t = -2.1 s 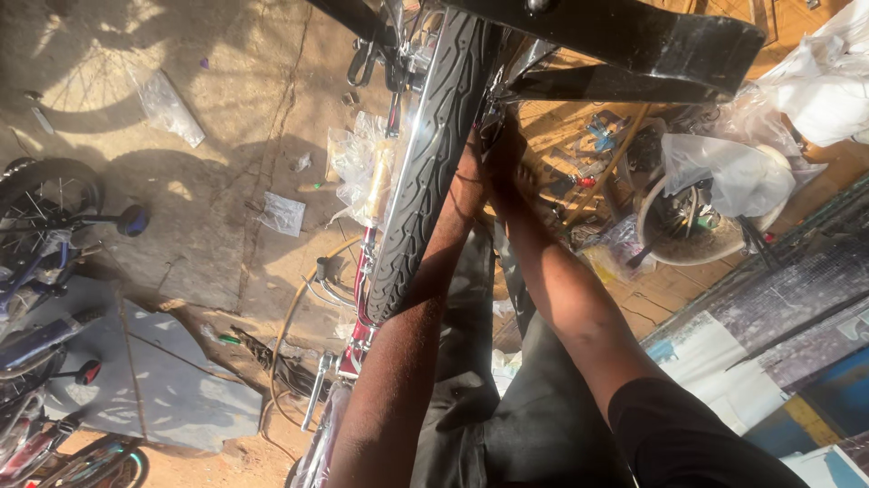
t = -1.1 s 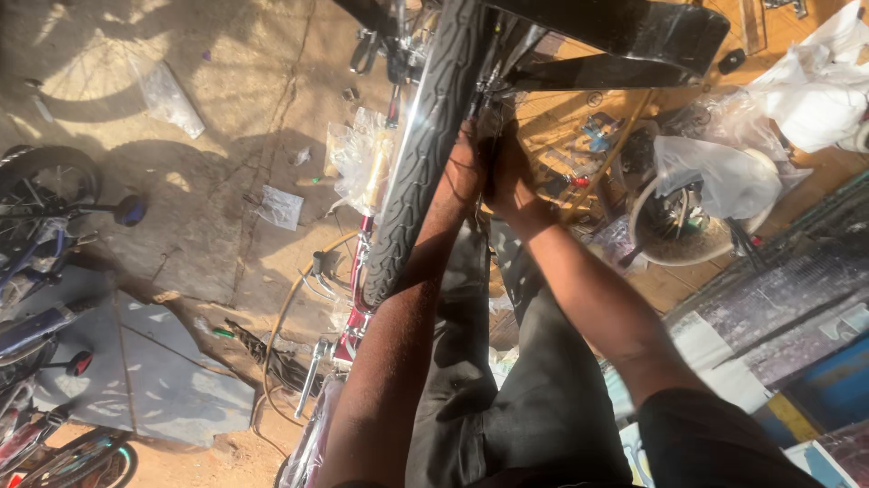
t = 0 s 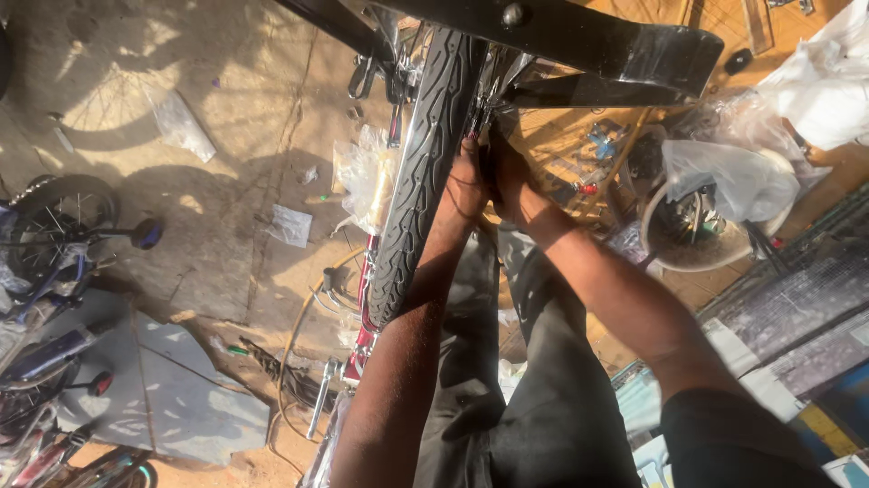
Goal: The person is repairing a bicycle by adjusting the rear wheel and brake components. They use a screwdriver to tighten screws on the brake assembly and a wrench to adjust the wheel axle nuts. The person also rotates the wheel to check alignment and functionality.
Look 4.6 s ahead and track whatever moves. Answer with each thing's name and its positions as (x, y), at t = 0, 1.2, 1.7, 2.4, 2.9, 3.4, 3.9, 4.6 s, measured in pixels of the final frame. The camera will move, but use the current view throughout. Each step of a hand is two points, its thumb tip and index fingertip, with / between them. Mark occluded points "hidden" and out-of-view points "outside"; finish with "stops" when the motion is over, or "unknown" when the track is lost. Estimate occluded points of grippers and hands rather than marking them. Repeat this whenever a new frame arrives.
metal socket wrench: hidden hidden hidden hidden hidden (501, 180) (308, 294) (349, 129)
left hand: (466, 140)/(460, 134) (465, 140)/(464, 135) (476, 161)/(469, 137) (484, 156)/(472, 134) (477, 158)/(461, 136) (479, 179)/(460, 151) (344, 327)/(321, 291) (363, 155)/(356, 137)
right hand: (493, 133)/(479, 152) (488, 128)/(482, 128) (478, 125)/(507, 104) (481, 123)/(498, 98) (471, 169)/(472, 140) (513, 160)/(504, 157) (471, 236)/(473, 218) (416, 145)/(440, 97)

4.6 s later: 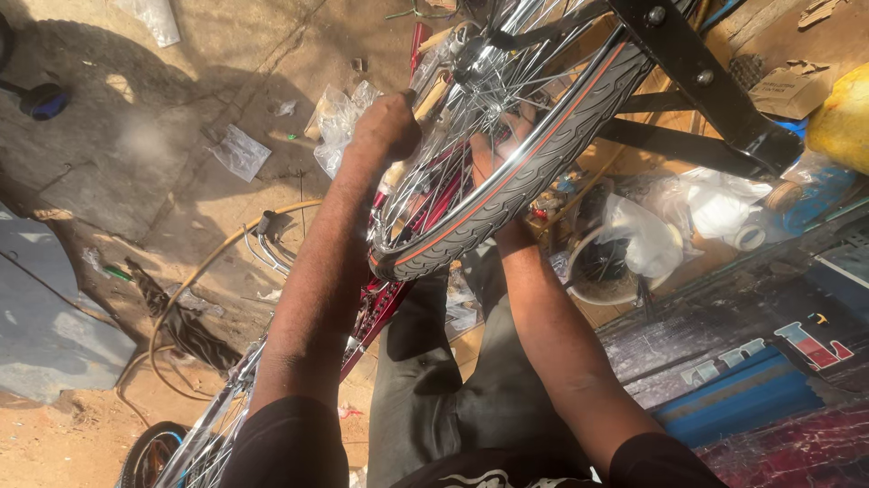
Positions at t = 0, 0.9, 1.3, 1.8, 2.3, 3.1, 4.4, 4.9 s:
metal socket wrench: (411, 98) (413, 86) (436, 78) (415, 96) (421, 86) (441, 70) stops
left hand: (417, 126)/(412, 107) (407, 115)/(410, 98) (421, 103)/(419, 101) (413, 105)/(409, 88) (425, 120)/(420, 84) (428, 90)/(431, 82) (438, 82)/(439, 61) (429, 85)/(430, 80)
right hand: (478, 136)/(517, 104) (470, 131)/(515, 86) (473, 128)/(511, 82) (481, 135)/(519, 90) (479, 129)/(521, 84) (476, 135)/(503, 101) (481, 126)/(513, 88) (479, 132)/(510, 93)

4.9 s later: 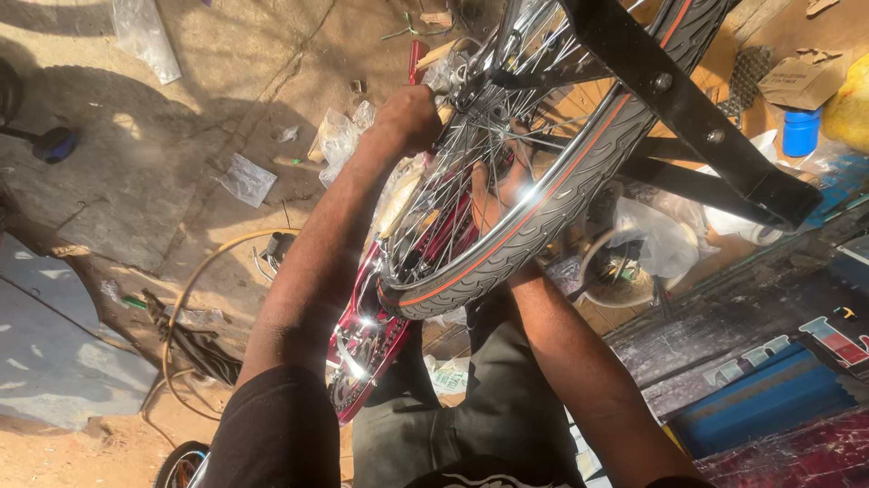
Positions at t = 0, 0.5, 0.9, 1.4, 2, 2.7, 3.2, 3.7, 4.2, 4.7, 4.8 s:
metal socket wrench: (439, 96) (437, 95) (428, 97) (424, 93) (432, 98) (433, 107) (432, 104) (419, 94) (419, 105) (442, 98) (442, 97)
left hand: (426, 113)/(427, 107) (426, 122)/(429, 108) (433, 109)/(429, 95) (411, 131)/(415, 109) (416, 127)/(425, 88) (430, 111)/(425, 105) (419, 130)/(429, 98) (404, 126)/(409, 95) (415, 134)/(410, 124) (427, 128)/(426, 130) (427, 130)/(425, 133)
right hand: (480, 165)/(509, 126) (479, 159)/(508, 124) (476, 157)/(504, 122) (481, 162)/(507, 134) (551, 293)/(554, 292) (476, 107)/(489, 87) (473, 112)/(468, 57) (560, 38)/outside (552, 34)/outside (574, 27)/outside (566, 28)/outside

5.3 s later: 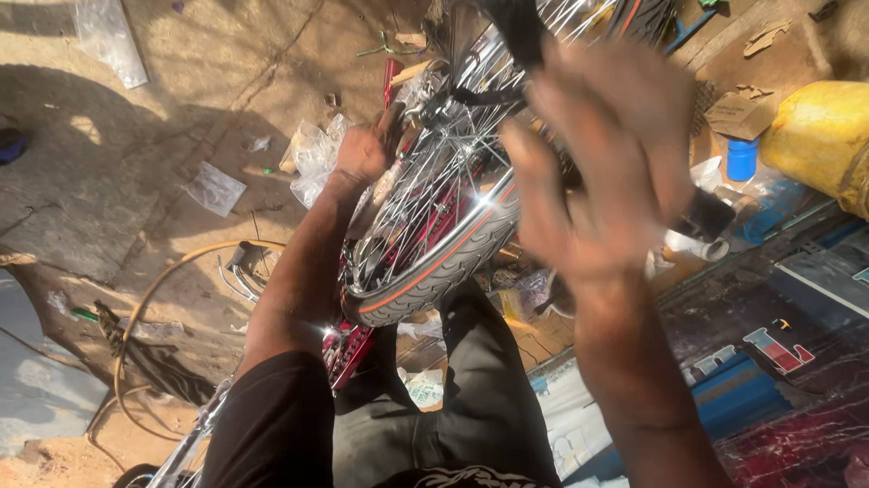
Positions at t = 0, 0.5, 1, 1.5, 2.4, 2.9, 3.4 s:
metal socket wrench: (401, 114) (394, 133) (414, 121) (406, 130) (404, 133) (413, 117) (405, 117)
left hand: (401, 134)/(396, 116) (382, 170)/(388, 144) (397, 146)/(396, 137) (397, 163)/(401, 119) (397, 163)/(399, 129) (400, 135)/(397, 137) (393, 148)/(388, 141)
right hand: (527, 143)/(562, 114) (437, 202)/(467, 161) (439, 181)/(459, 145) (442, 184)/(443, 158) (450, 185)/(444, 162) (449, 182)/(444, 155) (446, 179)/(441, 153)

